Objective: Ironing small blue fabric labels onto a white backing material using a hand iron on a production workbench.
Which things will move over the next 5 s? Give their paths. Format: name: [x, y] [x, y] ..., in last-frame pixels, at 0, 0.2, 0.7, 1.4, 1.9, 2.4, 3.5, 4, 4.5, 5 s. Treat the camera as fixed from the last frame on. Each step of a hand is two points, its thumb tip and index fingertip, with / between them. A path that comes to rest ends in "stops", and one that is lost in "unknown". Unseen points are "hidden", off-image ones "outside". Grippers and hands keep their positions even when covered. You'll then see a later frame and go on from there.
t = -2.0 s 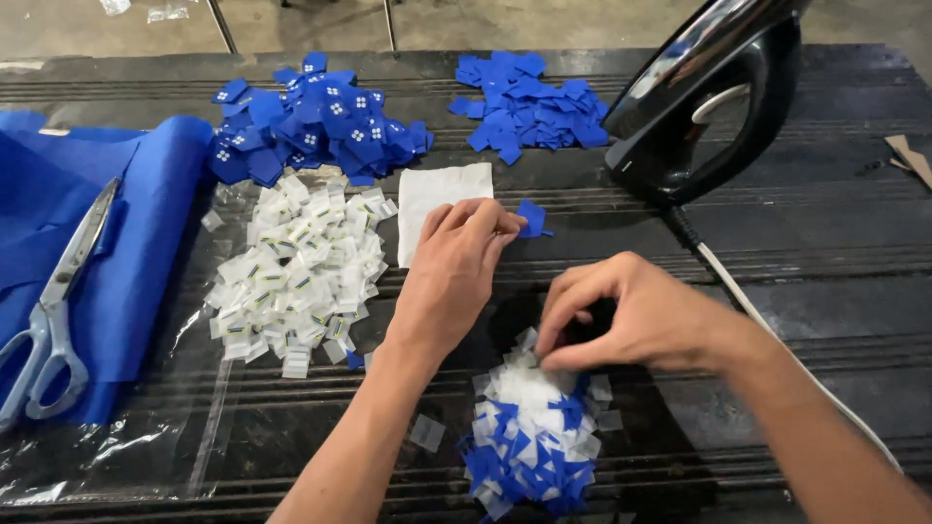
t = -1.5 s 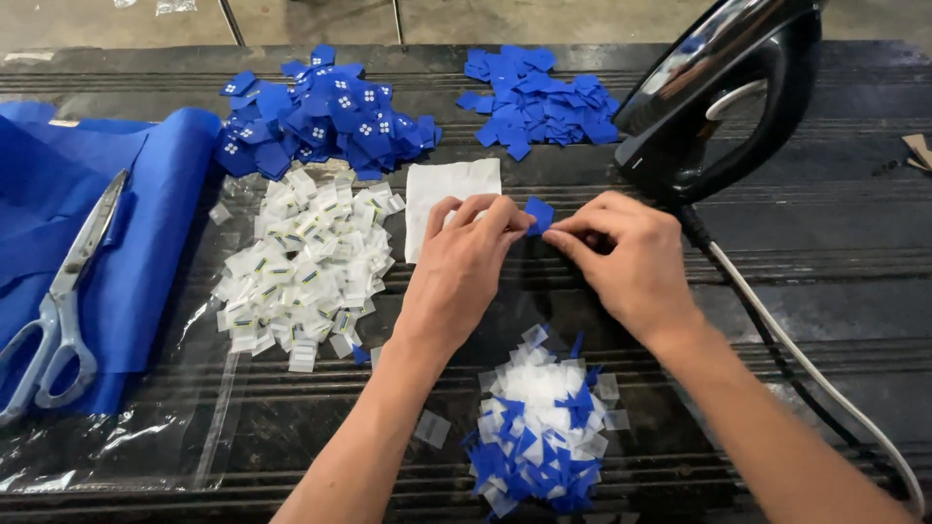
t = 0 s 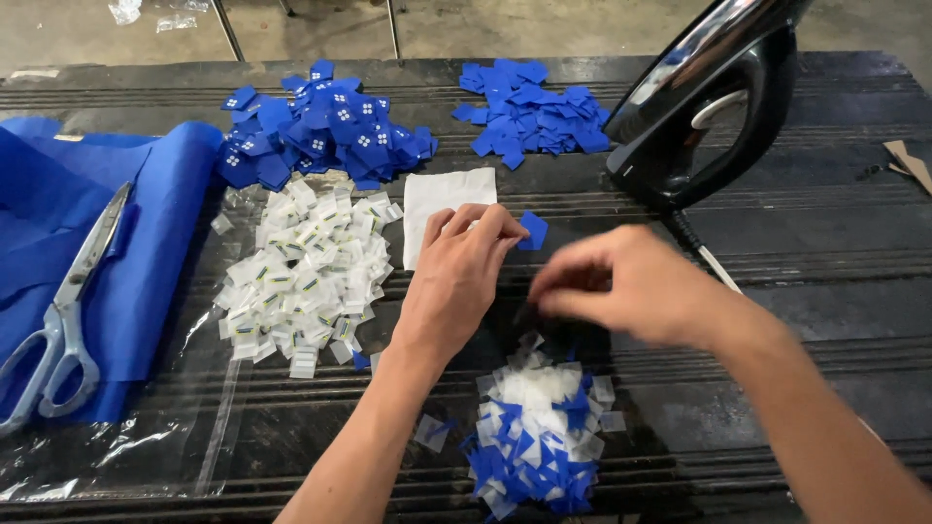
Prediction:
small blue fabric label: [532, 230] [530, 229] [532, 220] [532, 224] [535, 225] [538, 231] [515, 238] [511, 239] [518, 247] [518, 247]
left hand: [510, 239]/[519, 240] [508, 239]/[515, 240] [511, 236]/[517, 234] [522, 245]/[526, 244] [522, 256]/[531, 248] [506, 233]/[518, 226] [478, 226]/[491, 230] [471, 222]/[483, 223] [517, 217]/[522, 209] [505, 207]/[517, 194]
right hand: [539, 306]/[531, 301] [533, 248]/[538, 201] [527, 238]/[525, 199] [531, 239]/[558, 211] [546, 220]/[536, 207] [540, 211]/[532, 203] [515, 244]/[524, 222] [514, 247]/[526, 225] [518, 229]/[529, 197] [539, 216]/[539, 209]

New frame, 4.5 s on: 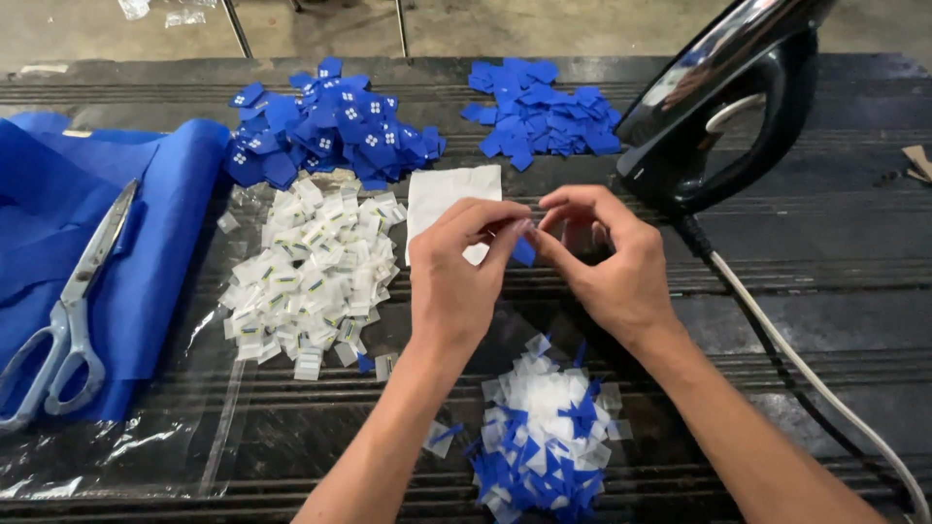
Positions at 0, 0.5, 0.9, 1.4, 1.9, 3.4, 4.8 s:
left hand: [526, 221]/[531, 214] [513, 211]/[525, 198] [536, 214]/[527, 193] [537, 215]/[531, 201] [529, 217]/[534, 212] [515, 252]/[510, 243] [486, 291]/[487, 231]
right hand: [527, 233]/[538, 201] [548, 220]/[548, 214] [541, 216]/[539, 205] [535, 230]/[549, 215] [530, 227]/[543, 214] [529, 240]/[528, 208] [563, 219]/[543, 206]

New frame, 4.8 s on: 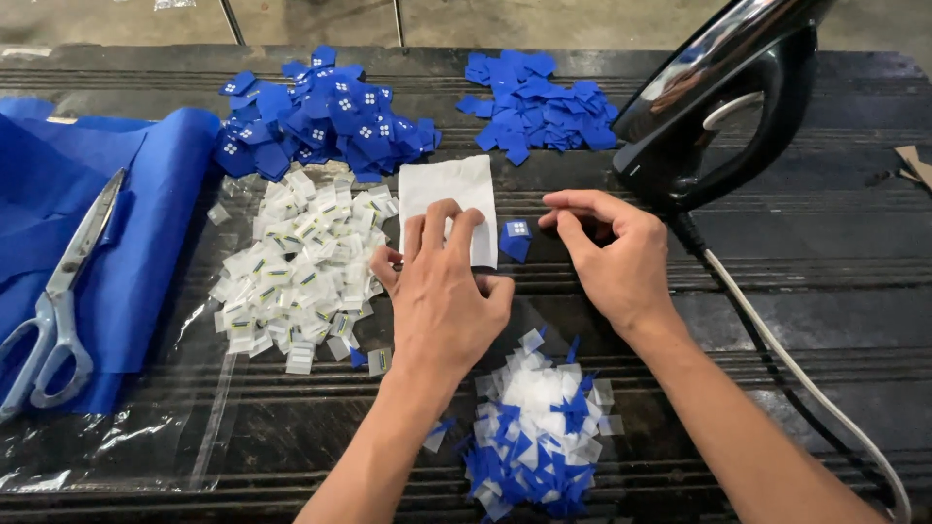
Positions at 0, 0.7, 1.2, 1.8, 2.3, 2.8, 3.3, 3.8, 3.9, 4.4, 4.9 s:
black clothes iron: [719, 102] [719, 102] [719, 102] [719, 102] [719, 102] [719, 102] [734, 82] [635, 138] [642, 172] [668, 249] [655, 248]
white pressing cloth: [447, 201] [508, 203] [526, 225] [525, 237] [532, 249] stops
left hand: [480, 287]/[482, 227] [505, 247]/[530, 226] [484, 204]/[469, 169] [489, 216]/[472, 192] [516, 243]/[509, 226] [512, 246]/[504, 227] stops
right hand: [559, 216]/[539, 203] [584, 193]/[551, 164] [580, 191]/[559, 183] [555, 221]/[559, 200] [544, 233]/[547, 219] [645, 170]/[660, 166] [759, 123]/[768, 140] [649, 67]/[701, 111] [652, 67]/[689, 128] [626, 160]/[684, 192] [610, 184]/[669, 202]

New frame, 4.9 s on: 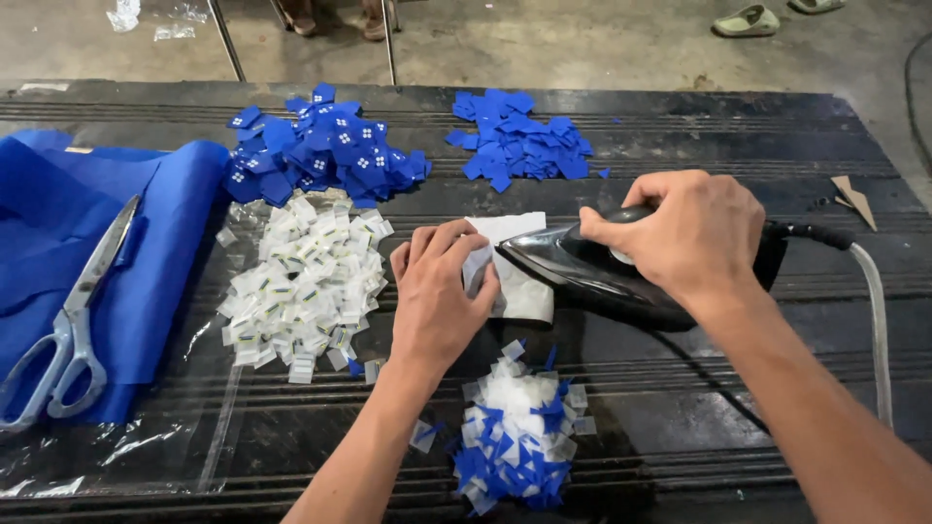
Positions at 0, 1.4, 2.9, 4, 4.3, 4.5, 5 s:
black clothes iron: [619, 266] [625, 276] [683, 142] stops
white pressing cloth: [510, 268] [509, 269] [509, 265] [505, 242] [504, 227] [499, 220] [461, 192]
small blue fabric label: hidden hidden hidden [497, 272] [497, 272] [494, 262] [499, 253]
left hand: [491, 268]/[486, 248] [489, 269]/[485, 248] [487, 270]/[482, 240] [488, 261]/[492, 263] [467, 241]/[475, 250] [461, 238]/[470, 243] [440, 230]/[450, 221]
right hand: [578, 211]/[629, 227] [583, 216]/[630, 235] [760, 141]/[719, 172] [578, 235]/[587, 231] [548, 250]/[556, 251] [505, 264]/[505, 260] [497, 271]/[509, 269]

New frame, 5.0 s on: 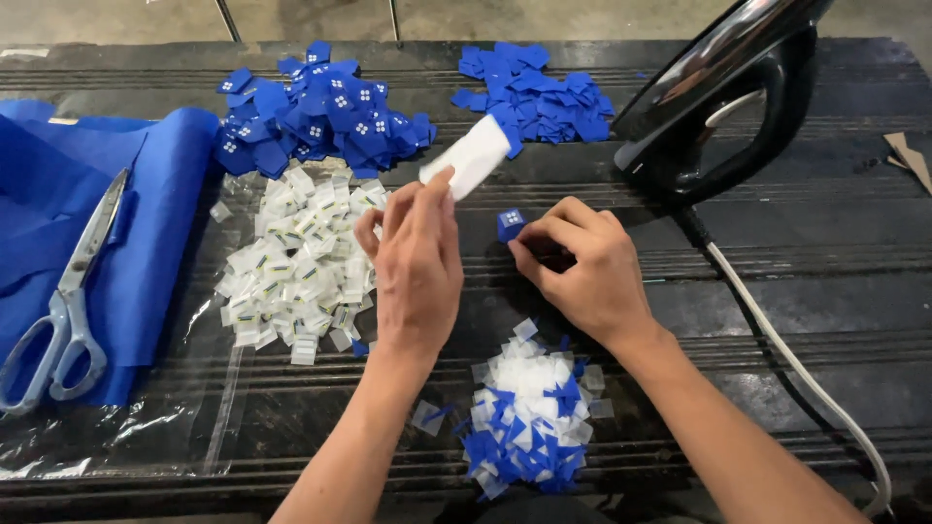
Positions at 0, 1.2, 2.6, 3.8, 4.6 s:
white pressing cloth: [467, 157] [437, 183] stops
clear logo transfer film: [511, 218] [527, 218] [521, 209] [518, 213] [524, 320]
left hand: [446, 201]/[456, 190] [481, 223]/[487, 213] [509, 223]/[510, 186] [506, 224]/[512, 181] [493, 211]/[496, 185]
right hand: [508, 245]/[522, 243] [513, 234]/[531, 212] [520, 225]/[533, 211] [515, 221]/[520, 214] [534, 315]/[533, 310]

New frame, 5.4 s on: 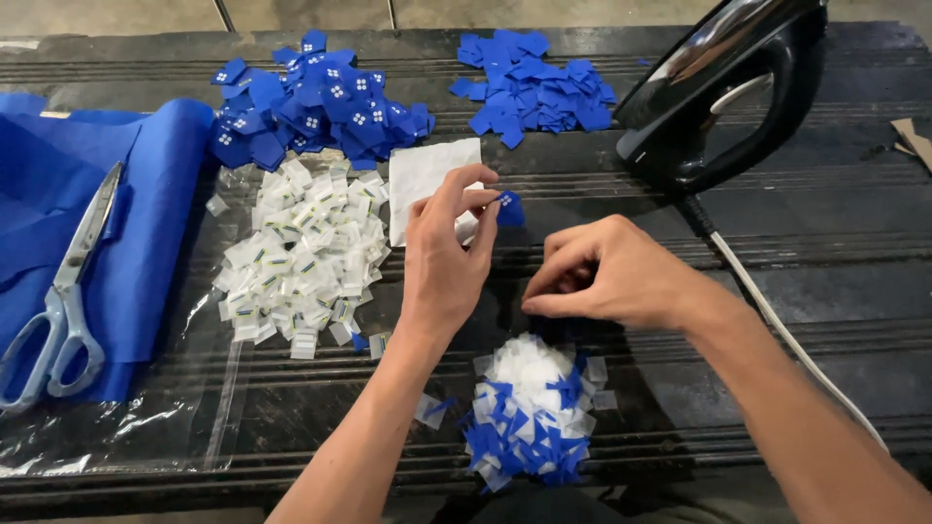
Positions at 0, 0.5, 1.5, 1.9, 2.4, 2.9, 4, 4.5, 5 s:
small blue fabric label: [510, 208] [512, 209] [525, 214] [524, 215] [526, 230] [527, 230] hidden hidden hidden
left hand: [493, 205]/[499, 176] [498, 205]/[509, 187] [509, 216]/[498, 185] [507, 213]/[489, 194] [516, 223]/[494, 210] [513, 218]/[490, 206] [344, 111]/[307, 92] [475, 176]/[481, 169] [490, 199]/[489, 187]
right hand: [531, 311]/[528, 306] [528, 211]/[544, 151] [521, 211]/[536, 167] [510, 225]/[527, 165] [524, 222]/[531, 166] [522, 218]/[538, 155] [546, 199]/[544, 171] [526, 193]/[517, 173] [521, 191]/[526, 165]

